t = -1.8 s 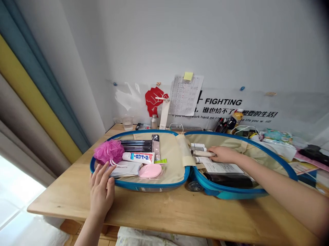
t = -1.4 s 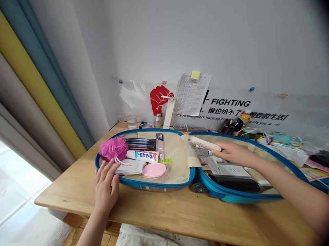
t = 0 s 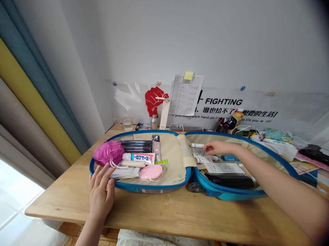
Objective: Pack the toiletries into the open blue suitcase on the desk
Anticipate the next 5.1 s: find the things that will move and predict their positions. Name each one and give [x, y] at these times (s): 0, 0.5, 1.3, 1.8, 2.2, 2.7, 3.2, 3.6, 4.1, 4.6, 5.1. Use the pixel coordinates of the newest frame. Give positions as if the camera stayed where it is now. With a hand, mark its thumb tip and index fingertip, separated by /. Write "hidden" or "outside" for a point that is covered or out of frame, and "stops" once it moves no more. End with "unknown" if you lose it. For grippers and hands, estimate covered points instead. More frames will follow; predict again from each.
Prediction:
small white bottle: [203, 159] [200, 159] [135, 146] [132, 150] stops
small gray tube with white cap: [198, 151] [198, 151] [198, 151] [198, 151] [198, 151] [197, 150] [169, 133] [131, 142] [133, 145] stops
right hand: [203, 154]/[204, 153] [200, 162]/[198, 158] [138, 147]/[133, 143] [136, 146]/[133, 145] [180, 132]/[178, 133] [200, 153]/[197, 150] [172, 138]/[171, 135] [133, 146]/[135, 142] [138, 140]/[140, 136] [196, 140]/[193, 139] [198, 144]/[196, 142]

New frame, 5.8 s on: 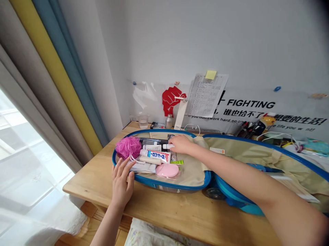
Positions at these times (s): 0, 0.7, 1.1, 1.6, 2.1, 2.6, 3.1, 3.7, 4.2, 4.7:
small white box with orange end: [217, 150] [217, 150] [217, 150] [217, 150] [216, 150] [183, 135] [165, 143] stops
right hand: [172, 149]/[169, 146] [161, 150]/[163, 146] [168, 138]/[168, 139] [225, 148]/[223, 147] [216, 152]/[219, 152] [188, 136]/[187, 134] [166, 144]/[167, 140] [166, 140]/[161, 140] [221, 152]/[221, 154] [256, 186]/[237, 171]

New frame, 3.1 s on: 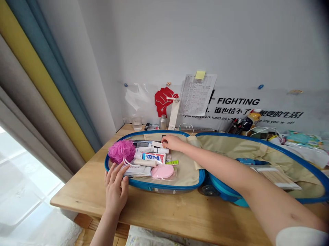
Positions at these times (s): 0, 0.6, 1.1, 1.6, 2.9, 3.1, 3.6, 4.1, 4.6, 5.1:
long white carton: [239, 172] [239, 172] [239, 172] [239, 172] [144, 133] [140, 135] [141, 137] [144, 137] stops
black cylindrical bottle: [248, 186] [248, 186] [248, 186] [248, 186] hidden hidden hidden hidden [241, 182] [183, 163]
left hand: [125, 176]/[129, 166] [125, 176]/[129, 166] [125, 176]/[129, 166] [124, 176]/[129, 166] [126, 176]/[130, 167] [126, 175]/[130, 166] [125, 176]/[129, 166] [125, 176]/[129, 166] [125, 176]/[129, 166] [125, 175]/[121, 161]
right hand: [160, 145]/[161, 141] [160, 141]/[155, 141] [213, 149]/[214, 151] [247, 180]/[230, 166] [152, 138]/[150, 128] [148, 139]/[145, 130] [150, 138]/[147, 128] [232, 172]/[223, 166] [257, 192]/[237, 179] [189, 170]/[184, 154]

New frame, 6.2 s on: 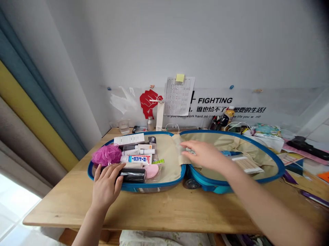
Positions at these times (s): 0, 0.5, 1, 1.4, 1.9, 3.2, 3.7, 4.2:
clear bottle with white cap: [196, 149] [196, 149] [195, 149] [196, 149] [185, 128] [129, 159] stops
white bottle with green print: [200, 154] [200, 154] [200, 154] [200, 154] [200, 154] [200, 154] [197, 153] [168, 133]
right hand: [184, 150]/[179, 144] [196, 149]/[196, 147] [194, 139]/[194, 138] [195, 148]/[196, 148] [193, 131]/[189, 128] [180, 133]/[182, 135] [195, 154]/[195, 153] [172, 135]/[169, 130]

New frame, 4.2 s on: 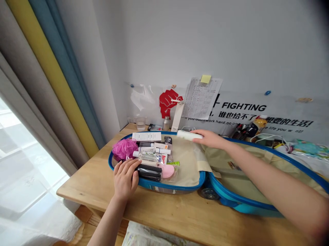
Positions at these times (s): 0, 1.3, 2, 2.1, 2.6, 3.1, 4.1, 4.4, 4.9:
white bottle with green print: [190, 136] [149, 148] stops
blue razor: hidden hidden [248, 156] [238, 142] [147, 157] [143, 159] [149, 161] stops
small metal clip: hidden [234, 166] [234, 166] [234, 166] [234, 166] [234, 166] [235, 166] [232, 165] [229, 144]
right hand: [192, 139]/[189, 133] [228, 148]/[227, 150] [246, 157]/[245, 157] [236, 147]/[233, 143] [147, 161]/[146, 152] [144, 157]/[141, 156] [228, 161]/[237, 164] [228, 165]/[237, 170] [224, 146]/[221, 147]

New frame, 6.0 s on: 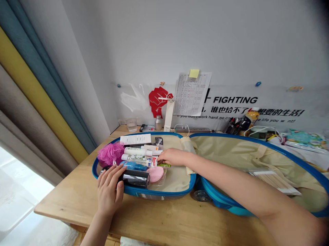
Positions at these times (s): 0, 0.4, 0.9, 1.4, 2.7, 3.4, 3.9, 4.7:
small metal clip: [159, 160] [160, 157] [156, 153] [155, 154] [163, 157] hidden hidden hidden
right hand: [163, 161]/[157, 165] [164, 158]/[158, 159] [160, 152]/[155, 154] [159, 152]/[154, 156] [165, 159]/[164, 159] [166, 149]/[158, 146] [164, 154]/[159, 156] [165, 159]/[164, 158]

